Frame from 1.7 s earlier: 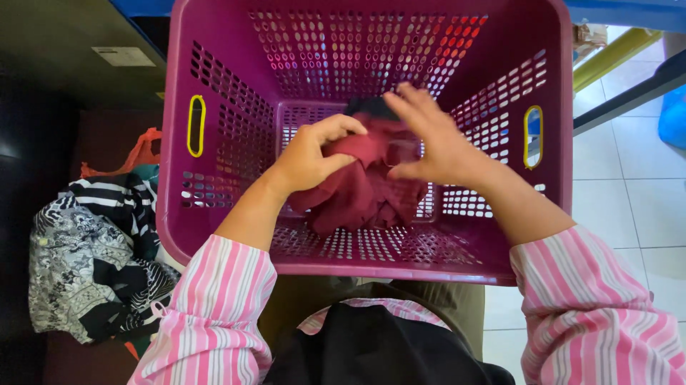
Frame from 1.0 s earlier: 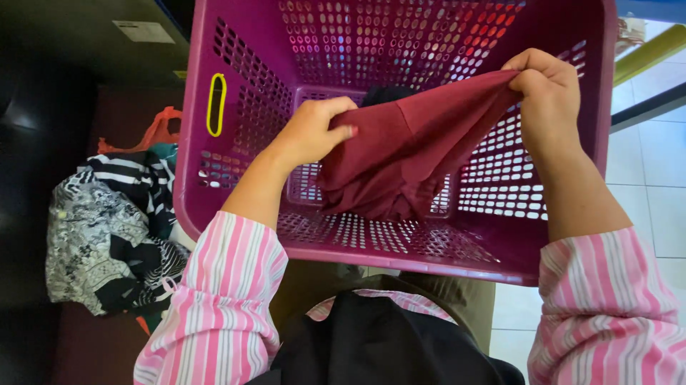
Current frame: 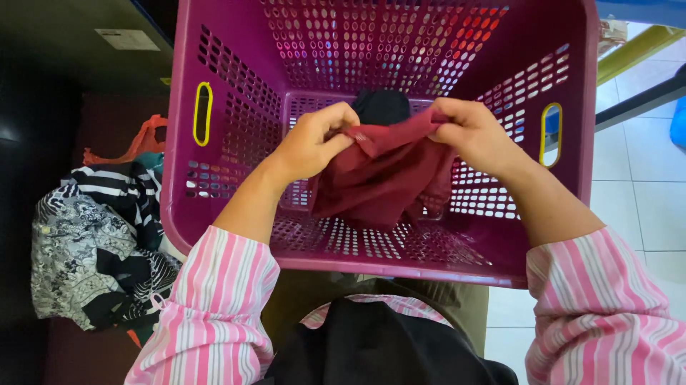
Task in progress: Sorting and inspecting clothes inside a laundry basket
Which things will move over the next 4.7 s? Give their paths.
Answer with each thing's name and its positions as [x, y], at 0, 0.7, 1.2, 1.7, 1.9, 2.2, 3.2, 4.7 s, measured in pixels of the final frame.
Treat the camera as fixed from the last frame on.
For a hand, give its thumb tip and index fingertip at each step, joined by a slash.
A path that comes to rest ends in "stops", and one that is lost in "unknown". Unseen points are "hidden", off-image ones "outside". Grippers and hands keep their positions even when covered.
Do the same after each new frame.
maroon garment: [386, 171] [393, 169] [390, 173] [392, 176] [391, 165] [383, 185] [390, 176] [381, 186]
left hand: [352, 140]/[360, 134] [348, 153]/[350, 141] [354, 137]/[357, 132] [357, 176]/[355, 159] [346, 125]/[352, 116] [375, 138]/[378, 121] [361, 158]/[369, 136] [354, 135]/[361, 130]
right hand: [428, 132]/[420, 129] [451, 113]/[440, 106] [464, 125]/[435, 104] [449, 133]/[434, 127] [467, 112]/[453, 106] [394, 174]/[396, 102] [438, 117]/[427, 104] [415, 148]/[406, 92]

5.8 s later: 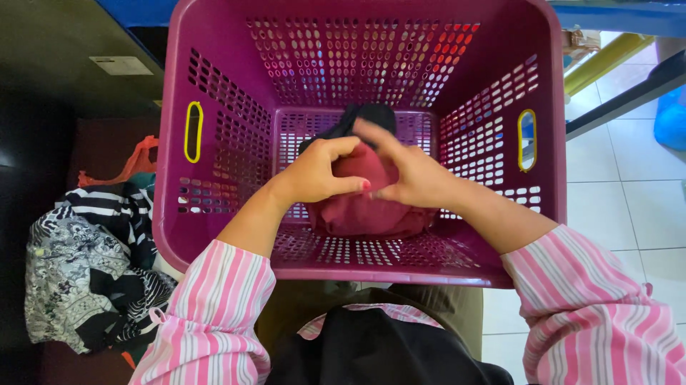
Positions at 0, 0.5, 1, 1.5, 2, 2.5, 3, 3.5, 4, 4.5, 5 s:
maroon garment: [370, 198] [389, 158] [423, 148] [384, 166] [373, 195] [386, 156] [364, 200] [381, 167] [369, 193] [375, 166] [374, 177]
left hand: [366, 186]/[367, 163] [335, 131]/[337, 118] [377, 207]/[375, 198] [353, 169]/[359, 152] [361, 185]/[346, 173] [317, 126]/[324, 126] [363, 169]/[365, 156] [336, 132]/[342, 133] [357, 172]/[360, 155] [340, 132]/[353, 127] [358, 179]/[363, 159]
right hand: [366, 201]/[350, 120] [455, 109]/[444, 90] [478, 96]/[468, 80] [447, 99]/[453, 82] [386, 165]/[374, 145] [470, 87]/[465, 82] [379, 185]/[355, 134] [446, 103]/[444, 99] [388, 152]/[380, 140] [442, 96]/[447, 62] [399, 127]/[398, 120]

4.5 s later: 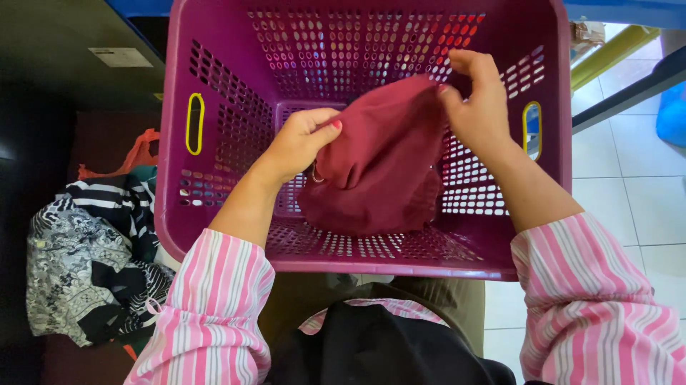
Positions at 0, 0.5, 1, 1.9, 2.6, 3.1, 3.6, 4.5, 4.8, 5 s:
maroon garment: [377, 160] [377, 171] [367, 196] [361, 201] [378, 167] [381, 187] [374, 169] [374, 163] [367, 170] [380, 165]
left hand: [343, 126]/[356, 121] [361, 173]/[365, 153] [370, 158]/[371, 151] [370, 166]/[366, 152] [349, 137]/[351, 140] [355, 183]/[358, 160] [354, 136]/[357, 139] [349, 126]/[356, 130] [356, 137]/[364, 113] [364, 182]/[363, 116]
right hand: [446, 90]/[452, 55] [402, 121]/[401, 114] [376, 171]/[382, 158] [372, 190]/[352, 119] [439, 110]/[432, 98] [410, 138]/[396, 128] [426, 117]/[432, 62] [428, 110]/[437, 60] [371, 186]/[372, 163] [399, 147]/[389, 139]

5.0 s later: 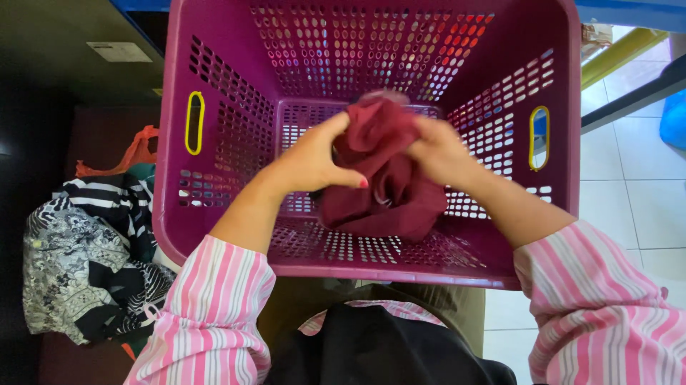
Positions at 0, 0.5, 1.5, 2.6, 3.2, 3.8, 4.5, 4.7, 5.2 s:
maroon garment: [383, 169] [376, 159] [366, 145] [398, 149] [367, 142] [419, 101] [347, 118] [396, 126] [419, 141]
left hand: [366, 187]/[366, 119] [354, 139]/[362, 110] [326, 143]/[328, 123] [343, 151]/[362, 123] [325, 132]/[328, 120] [377, 178]/[343, 74] [350, 138]/[300, 92] [330, 124]/[276, 91] [305, 100]/[286, 68]
right hand: [402, 151]/[391, 142] [401, 143]/[406, 124] [403, 156]/[423, 150] [433, 129]/[430, 85] [377, 189]/[422, 96] [444, 89]/[463, 59] [390, 180]/[386, 149] [432, 139]/[436, 102] [445, 147]/[471, 104]

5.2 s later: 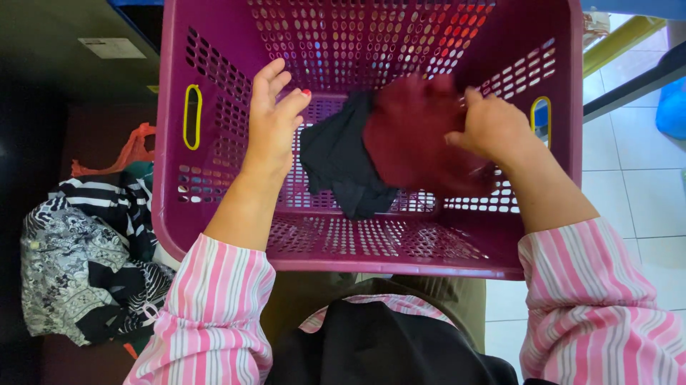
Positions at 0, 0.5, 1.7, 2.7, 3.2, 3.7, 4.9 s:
maroon garment: [420, 134] [400, 137] [446, 202] stops
black garment: [341, 158] [341, 158] [359, 194] [397, 156] [394, 174] [389, 153] [377, 165]
left hand: [305, 94]/[284, 62] [287, 95]/[274, 67] [365, 150]/[367, 114] [352, 118]/[353, 107] [386, 144]/[385, 135] [352, 135]/[348, 118] [374, 128]/[363, 122]
right hand: [446, 140]/[471, 96] [408, 202]/[393, 181] [404, 128]/[378, 116] [423, 97]/[425, 102] [407, 139]/[399, 126] [411, 107]/[412, 101] [381, 151]/[400, 130]

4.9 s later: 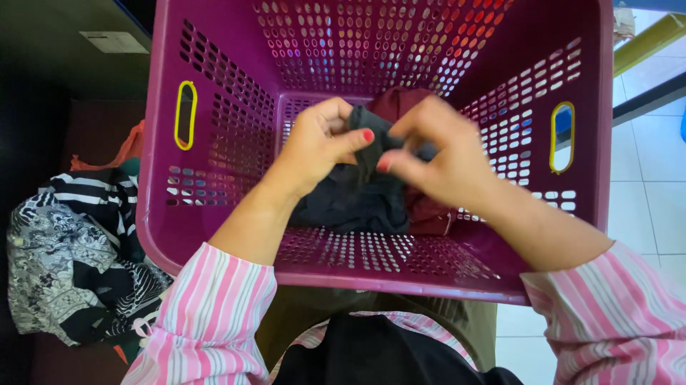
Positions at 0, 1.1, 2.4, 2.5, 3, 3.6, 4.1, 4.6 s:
black garment: [359, 182] [369, 184] [399, 165] [386, 157] [367, 191] [375, 157] [378, 179] [374, 181]
left hand: [372, 135]/[360, 128] [366, 163]/[368, 137] [367, 144]/[381, 129] [334, 106]/[346, 99] [382, 161]/[380, 141] [346, 116]/[355, 106] [357, 154]/[360, 135] [355, 126]/[356, 112]
right hand: [377, 161]/[397, 138] [405, 140]/[402, 133] [457, 92]/[452, 80] [464, 86]/[461, 78] [400, 151]/[387, 137] [451, 104]/[447, 60] [424, 120]/[425, 122] [413, 127]/[410, 70]

